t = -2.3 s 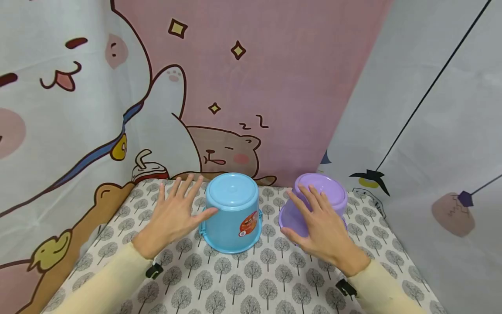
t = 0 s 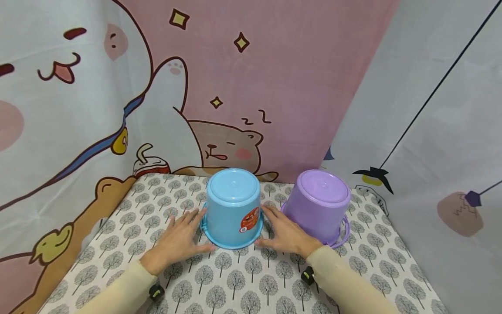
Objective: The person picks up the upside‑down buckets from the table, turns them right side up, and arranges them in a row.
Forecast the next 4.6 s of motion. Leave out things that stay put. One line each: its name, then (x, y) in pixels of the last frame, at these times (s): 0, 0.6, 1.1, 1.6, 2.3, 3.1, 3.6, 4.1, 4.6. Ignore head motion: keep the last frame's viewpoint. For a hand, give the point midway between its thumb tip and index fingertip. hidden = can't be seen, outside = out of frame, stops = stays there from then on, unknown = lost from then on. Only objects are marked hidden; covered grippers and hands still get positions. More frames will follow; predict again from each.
blue plastic bucket: (233, 208) (234, 209) (235, 210) (236, 211) (234, 202) (234, 191) (235, 183) (235, 188) (234, 195)
left hand: (216, 227) (215, 227) (217, 228) (219, 228) (215, 224) (213, 218) (207, 210) (204, 205) (202, 196)
right hand: (263, 223) (259, 224) (260, 224) (262, 225) (265, 218) (275, 208) (276, 207) (276, 204) (276, 193)

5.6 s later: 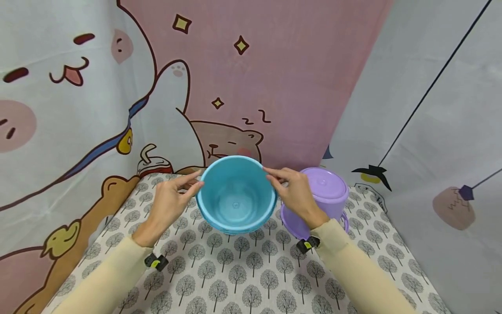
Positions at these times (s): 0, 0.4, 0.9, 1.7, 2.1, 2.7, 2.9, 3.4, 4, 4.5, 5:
left hand: (206, 178) (207, 177) (209, 177) (209, 175) (209, 175) (224, 181) (232, 188) (265, 218) (298, 238) (302, 229) (300, 223)
right hand: (271, 173) (266, 177) (262, 175) (260, 174) (262, 174) (275, 183) (283, 191) (308, 215) (330, 237) (342, 238) (343, 231)

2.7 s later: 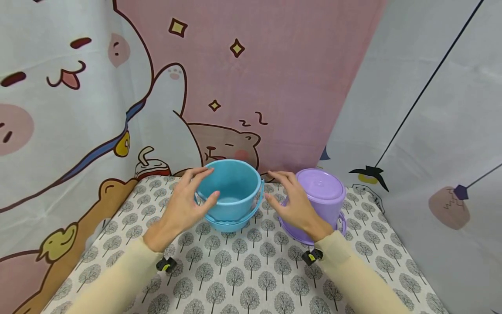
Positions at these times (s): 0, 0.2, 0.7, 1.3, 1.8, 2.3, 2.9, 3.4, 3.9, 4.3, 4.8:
purple plastic bucket: (315, 207) (315, 207) (315, 207) (315, 207) (315, 207) (313, 206) (314, 207) (313, 206) (314, 205) (313, 203) (314, 195)
left hand: (221, 182) (228, 189) (261, 219) (295, 239) (299, 230) (297, 224) (295, 219) (295, 219) (296, 217) (297, 213) (300, 209)
right hand: (272, 184) (280, 192) (304, 216) (327, 238) (340, 239) (340, 231) (338, 233) (338, 229) (340, 227) (342, 222) (349, 217)

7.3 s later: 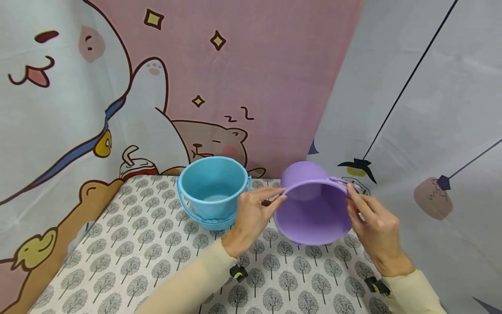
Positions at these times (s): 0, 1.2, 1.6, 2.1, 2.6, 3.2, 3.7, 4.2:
purple plastic bucket: (312, 204) (312, 212) (309, 212) (310, 208) (309, 203) (302, 197) stops
left hand: (291, 194) (285, 188) (281, 188) (280, 190) (281, 182) stops
right hand: (356, 195) (349, 189) (345, 189) (348, 190) (347, 184) (342, 184) stops

